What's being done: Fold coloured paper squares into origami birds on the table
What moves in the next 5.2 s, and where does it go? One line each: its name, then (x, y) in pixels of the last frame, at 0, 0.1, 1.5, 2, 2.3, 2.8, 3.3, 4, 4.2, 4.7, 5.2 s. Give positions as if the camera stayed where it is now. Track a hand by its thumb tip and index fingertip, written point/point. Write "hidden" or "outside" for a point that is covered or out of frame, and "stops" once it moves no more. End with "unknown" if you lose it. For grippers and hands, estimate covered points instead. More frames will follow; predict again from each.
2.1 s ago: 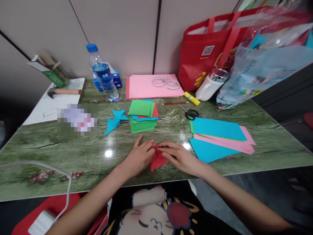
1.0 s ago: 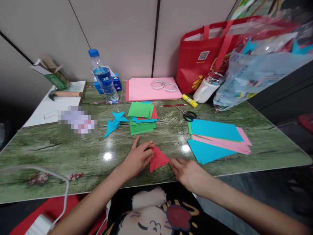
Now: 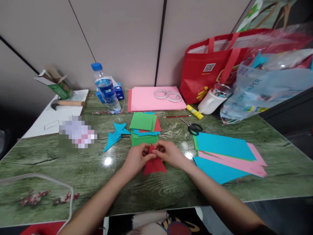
red origami paper: (155, 163) (153, 158) (158, 162) (157, 157) (153, 150) (150, 151) (154, 155) (156, 158) (157, 157) (155, 148) (154, 152)
left hand: (156, 156)/(152, 152) (158, 151)/(152, 158) (161, 152)/(153, 162) (155, 149)/(149, 161) (151, 146)/(148, 158) (150, 146)/(150, 156) (154, 146)/(150, 158) (153, 147)/(154, 145) (154, 148)/(153, 147) (154, 146)/(150, 144) (153, 145)/(150, 146)
right hand: (153, 152)/(154, 153) (153, 146)/(155, 147) (157, 141)/(161, 148) (155, 156)/(154, 151) (152, 150)/(155, 145) (155, 148)/(151, 145) (155, 147)/(158, 147) (156, 146)/(155, 145) (155, 146)/(154, 146) (157, 152)/(151, 141) (156, 147)/(153, 145)

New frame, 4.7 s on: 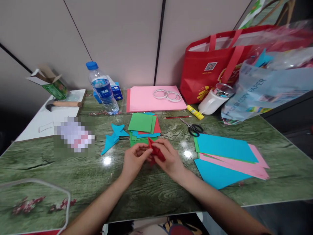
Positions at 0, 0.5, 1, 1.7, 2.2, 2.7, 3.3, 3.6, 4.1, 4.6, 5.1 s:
red origami paper: (155, 152) (154, 156) (152, 170) (155, 178) (156, 182) (147, 191) (152, 170) (153, 168) (147, 165) (149, 166) (149, 163)
left hand: (153, 150)/(150, 147) (152, 149)/(150, 150) (155, 154)/(152, 155) (161, 160)/(148, 173) (161, 163)/(155, 174) (160, 174)/(143, 176) (155, 152)/(144, 163) (156, 151)/(145, 162) (151, 147)/(143, 159) (144, 145)/(142, 158) (143, 143)/(143, 156)
right hand: (157, 155)/(150, 145) (156, 150)/(152, 149) (153, 152)/(154, 149) (152, 154)/(155, 156) (152, 157)/(155, 157) (158, 172)/(155, 163) (153, 162)/(153, 155) (153, 160)/(154, 154) (148, 157)/(152, 157) (147, 157)/(152, 159) (147, 155)/(151, 156)

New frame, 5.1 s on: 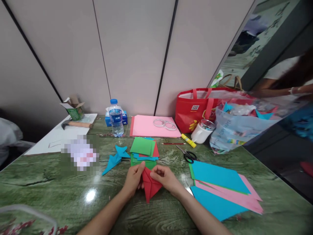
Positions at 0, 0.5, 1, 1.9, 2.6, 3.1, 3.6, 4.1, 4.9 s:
red origami paper: (150, 183) (151, 180) (153, 182) (150, 183) (150, 184) (152, 183) (147, 180) (152, 185) (156, 193)
white tape ring: (159, 123) (159, 123) (159, 123) (159, 123) (183, 139) (288, 200) (280, 194) stops
left hand: (146, 162)/(145, 176) (151, 165)/(148, 174) (148, 163)/(148, 175) (148, 162)/(151, 171) (151, 163)/(149, 175) (149, 162)/(148, 174) (144, 159)/(139, 173) (151, 166)/(144, 177) (156, 175)/(149, 188)
right hand: (149, 174)/(152, 177) (151, 176)/(153, 176) (150, 181)/(156, 181) (161, 143)/(160, 146) (186, 148)/(181, 147) (247, 177)/(239, 172) (146, 167)/(149, 172) (152, 162)/(154, 170) (150, 165)/(154, 172)

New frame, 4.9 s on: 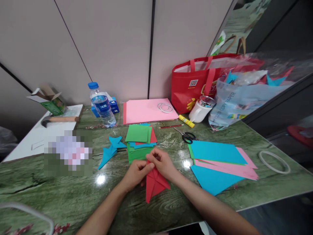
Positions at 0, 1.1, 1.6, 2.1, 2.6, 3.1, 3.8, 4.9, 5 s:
red origami paper: (155, 182) (150, 167) (150, 168) (150, 168) (152, 168) (151, 172) (157, 178) stops
left hand: (153, 164)/(148, 176) (146, 154)/(141, 165) (147, 155)/(141, 166) (147, 154)/(142, 166) (148, 156)/(142, 167) (148, 157)/(143, 169) (152, 159)/(148, 171) (148, 159)/(150, 159) (148, 159)/(150, 159)
right hand: (146, 154)/(151, 160) (194, 143)/(191, 145) (174, 133)/(172, 133) (165, 148)/(163, 147) outside (149, 159)/(152, 162) (149, 168)/(154, 167) (152, 170)/(154, 169) (151, 171)/(154, 169)

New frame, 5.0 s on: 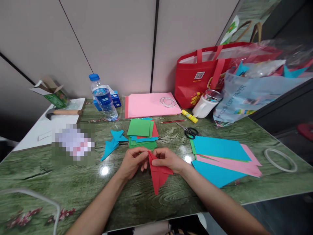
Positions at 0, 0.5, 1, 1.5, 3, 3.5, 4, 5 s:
red origami paper: (158, 172) (157, 170) (154, 167) (154, 167) (153, 158) (152, 159) (146, 159) (148, 159)
left hand: (149, 153)/(151, 153) (149, 151)/(149, 154) (152, 152)/(149, 155) (154, 159)/(154, 163) (151, 163)/(156, 157) (150, 163)/(156, 158) (145, 147)/(144, 156) (150, 153)/(148, 151)
right hand: (152, 164)/(155, 162) (150, 162)/(155, 161) (151, 153)/(153, 153) (154, 154)/(155, 155) (155, 163)/(153, 164) (155, 163)/(152, 164) (151, 155)/(153, 154) (155, 155)/(151, 158)

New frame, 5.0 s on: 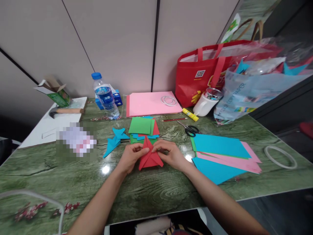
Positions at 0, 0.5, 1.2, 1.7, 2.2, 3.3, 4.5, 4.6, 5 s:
red origami paper: (149, 156) (149, 158) (150, 160) (149, 157) (150, 149) (152, 150) (152, 145) (152, 145) (154, 147)
left hand: (151, 150)/(149, 149) (151, 150)/(145, 145) (154, 157)/(149, 148) (156, 157)/(150, 151) (157, 164)/(154, 148) (152, 156)/(154, 152) (155, 153)/(152, 148) (155, 153)/(152, 148) (158, 157)/(153, 150)
right hand: (156, 152)/(152, 154) (156, 154)/(155, 157) (154, 161)/(154, 159) (154, 163)/(156, 159) (155, 153)/(157, 152) (156, 153)/(158, 152) (153, 148)/(155, 151) (153, 148)/(155, 149) (154, 150)/(157, 150)

